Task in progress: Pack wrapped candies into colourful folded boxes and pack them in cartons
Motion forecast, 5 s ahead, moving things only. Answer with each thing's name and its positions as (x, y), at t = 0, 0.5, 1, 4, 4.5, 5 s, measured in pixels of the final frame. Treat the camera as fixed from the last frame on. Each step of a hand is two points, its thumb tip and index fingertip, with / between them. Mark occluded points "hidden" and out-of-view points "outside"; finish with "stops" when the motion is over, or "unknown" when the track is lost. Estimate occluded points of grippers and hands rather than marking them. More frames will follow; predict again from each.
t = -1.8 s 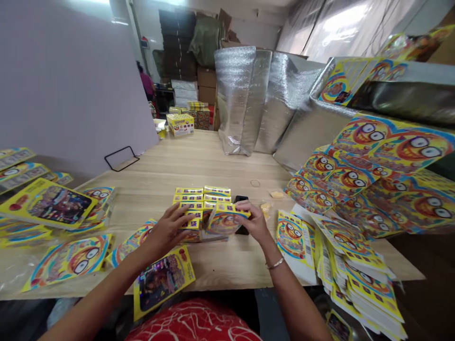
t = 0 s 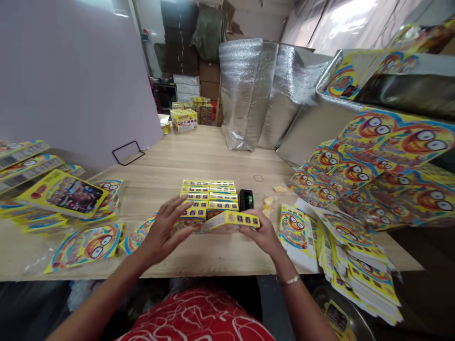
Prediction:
yellow cartoon candy box: (231, 222) (232, 215) (223, 210) hidden hidden hidden
left hand: (190, 232)/(195, 211) (189, 218)/(197, 213) (189, 219)/(195, 214) (239, 288)/(251, 256) (241, 283)/(251, 255) (167, 222)/(180, 219)
right hand: (236, 233)/(238, 221) (244, 219)/(245, 211) (227, 215)/(225, 205) unknown

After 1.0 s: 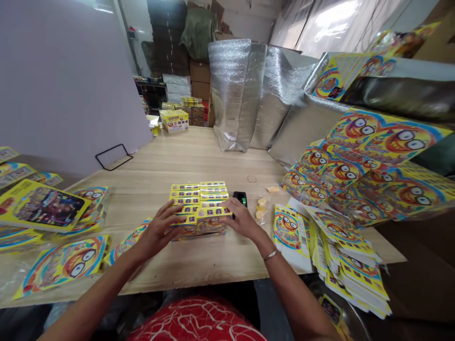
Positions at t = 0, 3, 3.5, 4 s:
left hand: (180, 227)/(186, 221) (234, 295)/(246, 260) (237, 290)/(246, 259) (155, 233)/(170, 228)

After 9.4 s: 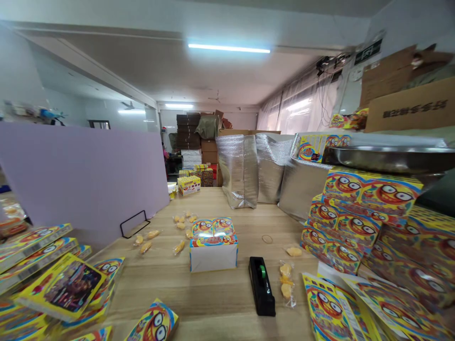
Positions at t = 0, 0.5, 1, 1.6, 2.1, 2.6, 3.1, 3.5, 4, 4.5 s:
yellow cartoon candy box: (152, 325) (152, 325) (152, 325) (152, 325) (152, 325) (152, 325) (141, 330) (170, 327) (179, 292) (176, 276)
yellow cartoon candy box: (92, 335) (92, 335) (92, 335) (92, 335) (92, 335) (92, 335) (92, 335) (92, 335) (92, 335) outside
colourful display carton with white interior: hidden hidden outside outside outside outside (200, 316) (194, 311) stops

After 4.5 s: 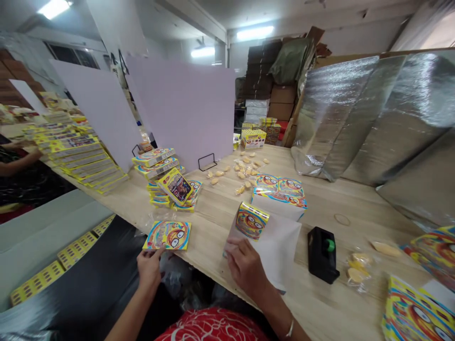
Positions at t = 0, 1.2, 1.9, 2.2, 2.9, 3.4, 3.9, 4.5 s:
yellow cartoon candy box: (168, 235) (248, 223) (250, 217) stops
yellow cartoon candy box: (176, 186) hidden (240, 230) (247, 232) (247, 226) (247, 222) stops
yellow cartoon candy box: (191, 192) (191, 192) (191, 192) (188, 192) (243, 237) (242, 237) (245, 230) (245, 230)
yellow cartoon candy box: hidden hidden (191, 201) (191, 201) (191, 201) (188, 198) (191, 220) (242, 246)
right hand: (232, 252)/(225, 250) (249, 231)/(245, 217) (254, 231)/(258, 214) (256, 242)/(257, 227) (252, 238)/(252, 221) (250, 248)/(256, 231) (251, 254)/(262, 236) (255, 258)/(258, 241)

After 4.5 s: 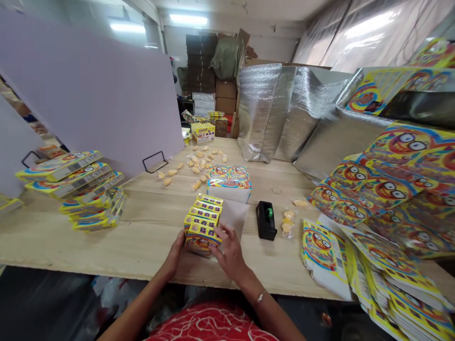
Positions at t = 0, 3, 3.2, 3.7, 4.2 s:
yellow cartoon candy box: (60, 166) (129, 224) (125, 248) (120, 260) (123, 262)
bunch of three yellow candy boxes: (82, 188) (134, 249) (141, 228) (133, 233) (135, 235)
yellow cartoon candy box: hidden (150, 253) (151, 211) (160, 206) (160, 206)
left hand: (182, 231)/(192, 225) (122, 228)/(134, 230) (128, 263)/(137, 248) (128, 270)/(135, 256) (138, 271)/(142, 253)

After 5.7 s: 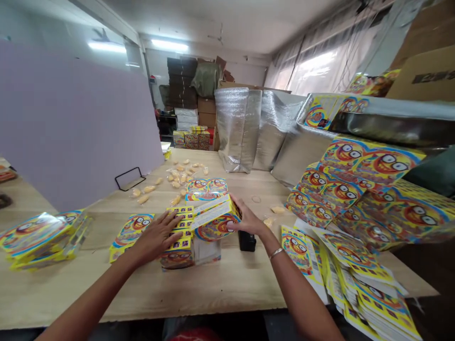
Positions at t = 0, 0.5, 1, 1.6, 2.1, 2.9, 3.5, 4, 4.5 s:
yellow cartoon candy box: (127, 245) (127, 245) (127, 274) (129, 310) (222, 236) (207, 235) (207, 231) stops
bunch of three yellow candy boxes: (216, 218) (206, 223) (205, 216) stops
yellow cartoon candy box: (136, 226) (136, 226) (136, 226) (136, 226) (136, 226) (136, 226) (171, 237) (215, 242) (210, 242)
left hand: (182, 233)/(184, 218) (176, 234)/(178, 216) (131, 287)/(131, 274) (99, 312)/(110, 298) (174, 256)/(178, 237) (152, 239)/(154, 222) (156, 271)/(145, 237) (171, 244)/(177, 226) (173, 245)/(177, 228)
right hand: (228, 227)/(230, 193) (204, 232)/(196, 206) (192, 224)/(187, 210) (141, 320)/(135, 294) (231, 234)/(226, 218) (211, 234)/(206, 227) (197, 229)/(201, 203) (227, 240)/(223, 224) (220, 237)/(211, 224)

